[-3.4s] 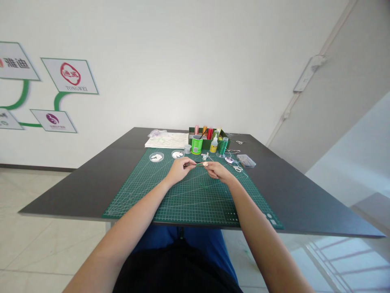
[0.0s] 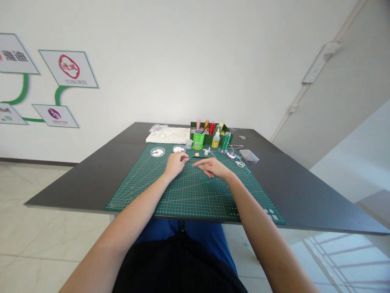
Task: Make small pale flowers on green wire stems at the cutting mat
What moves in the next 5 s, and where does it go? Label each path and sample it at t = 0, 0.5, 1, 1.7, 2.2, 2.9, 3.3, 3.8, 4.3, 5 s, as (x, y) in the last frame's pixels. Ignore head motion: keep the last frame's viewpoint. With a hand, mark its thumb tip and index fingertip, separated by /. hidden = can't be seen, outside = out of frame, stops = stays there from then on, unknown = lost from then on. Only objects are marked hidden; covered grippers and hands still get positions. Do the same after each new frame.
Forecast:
small pale flower on green wire stem: (194, 156) (195, 161) (197, 166) (198, 167) (198, 167) (199, 166) (199, 167) (205, 173) stops
left hand: (187, 159)/(190, 159) (188, 162)/(190, 163) (190, 166)/(192, 166) (191, 167)/(193, 167) (191, 167)/(193, 168) (191, 167)/(193, 167) (193, 167)/(194, 167) (198, 173)/(200, 173) stops
right hand: (198, 167)/(192, 167) (199, 167)/(193, 168) (202, 164)/(196, 164) (204, 159)/(197, 158) (204, 159)/(198, 158) (204, 159)/(197, 157) (206, 157)/(199, 153) (207, 154)/(201, 152) stops

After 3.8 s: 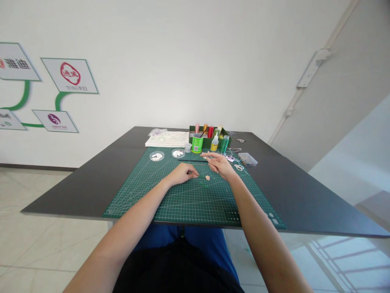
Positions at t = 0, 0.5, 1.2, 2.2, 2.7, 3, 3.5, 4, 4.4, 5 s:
small pale flower on green wire stem: (204, 177) (205, 176) (206, 177) (207, 175) (203, 162) (198, 157) (193, 152) stops
left hand: (197, 177)/(199, 177) (197, 177)/(200, 177) (200, 178)/(201, 177) (202, 175)/(200, 175) (197, 165)/(196, 164) (193, 160)/(192, 159) (189, 157)/(188, 156) (187, 158)/(186, 157) stops
right hand: (206, 158)/(201, 156) (207, 157)/(201, 155) (208, 156)/(203, 154) (205, 158)/(201, 156) (203, 162)/(200, 161) (202, 163)/(198, 163) (201, 168)/(197, 169) (201, 172)/(197, 173) stops

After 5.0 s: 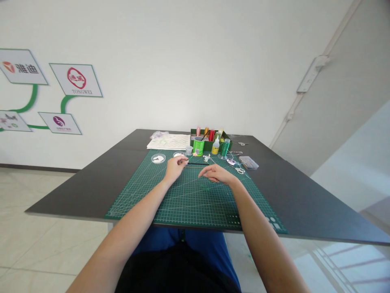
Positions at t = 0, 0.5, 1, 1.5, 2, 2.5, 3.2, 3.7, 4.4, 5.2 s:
small pale flower on green wire stem: (192, 156) (192, 158) (194, 164) (198, 167) (201, 172) (202, 177) (205, 179) (205, 177) (205, 171) (204, 170)
left hand: (187, 161)/(188, 159) (185, 162)/(188, 160) (188, 166)/(191, 165) (191, 169)/(194, 170) (192, 172)/(195, 173) (196, 175)/(198, 177) (198, 177)/(199, 178) (199, 176)/(199, 176) (198, 169)/(198, 170) (198, 168)/(200, 169)
right hand: (203, 175)/(199, 177) (204, 177)/(200, 180) (205, 178)/(198, 180) (207, 174)/(198, 174) (208, 171)/(198, 168) (208, 166)/(198, 161) (207, 164)/(200, 159) (206, 166)/(199, 161) stops

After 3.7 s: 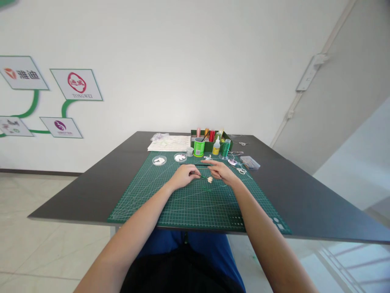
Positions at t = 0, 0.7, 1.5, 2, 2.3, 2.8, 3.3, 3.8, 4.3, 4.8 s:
small pale flower on green wire stem: (207, 179) (206, 173) (205, 172) (202, 168) (198, 163) (189, 153) (185, 150) (181, 149) (177, 149) (184, 152)
left hand: (200, 178)/(200, 178) (199, 171)/(199, 172) (198, 170)/(201, 171) (196, 168)/(198, 168) (193, 166)/(194, 164) (187, 160)/(186, 156) (183, 159)/(182, 155) (180, 158)/(179, 154) (177, 157)/(176, 153) (182, 158)/(181, 154)
right hand: (207, 168)/(200, 163) (208, 170)/(200, 165) (208, 170)/(200, 165) (211, 163)/(207, 161) (214, 163)/(210, 159) (218, 161)/(216, 158) (223, 159)/(222, 156) (237, 160)/(238, 157) (252, 163)/(255, 160) (243, 159)/(252, 149)

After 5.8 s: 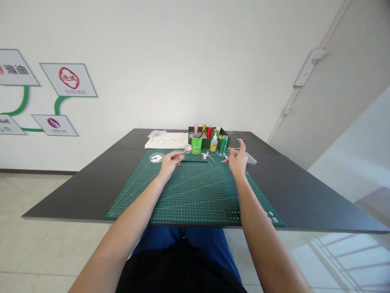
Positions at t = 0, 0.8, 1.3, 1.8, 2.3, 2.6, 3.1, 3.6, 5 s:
small pale flower on green wire stem: (187, 151) (191, 154) (194, 156) (195, 156) (193, 155) (193, 155) (194, 155) (193, 154) (193, 151)
left hand: (185, 157)/(184, 154) (189, 160)/(188, 157) (192, 162)/(191, 159) (192, 162)/(192, 159) (190, 161)/(190, 158) (190, 161)/(190, 158) (190, 161)/(190, 158) (192, 161)/(191, 158) (193, 159)/(191, 156)
right hand: (231, 150)/(237, 141) (217, 156)/(216, 145) (196, 167)/(193, 157) (193, 169)/(191, 154) (207, 160)/(213, 140) (204, 162)/(214, 139) (205, 161)/(217, 138) (208, 153)/(209, 145) (218, 148)/(222, 140)

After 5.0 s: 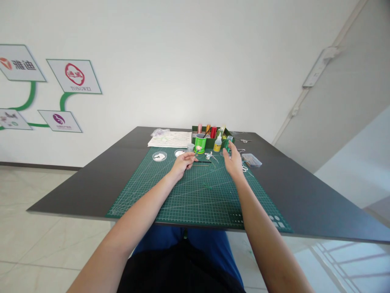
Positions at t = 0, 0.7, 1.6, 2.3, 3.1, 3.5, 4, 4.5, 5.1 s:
small pale flower on green wire stem: (197, 151) (200, 152) (202, 156) (201, 157) (200, 163) (203, 169) (206, 173) (209, 174) (211, 172)
left hand: (197, 159)/(195, 155) (199, 160)/(198, 157) (200, 161)/(199, 159) (193, 161)/(197, 159) (192, 165)/(195, 166) (194, 169)/(197, 170) (197, 172)/(200, 172) (201, 173)/(202, 174) (203, 171)/(204, 172)
right hand: (223, 149)/(227, 141) (209, 158)/(208, 159) (199, 165)/(196, 160) (200, 167)/(195, 166) (203, 169)/(197, 170) (204, 167)/(199, 167) (207, 163)/(200, 161) (208, 161)/(201, 157) (207, 162)/(203, 161)

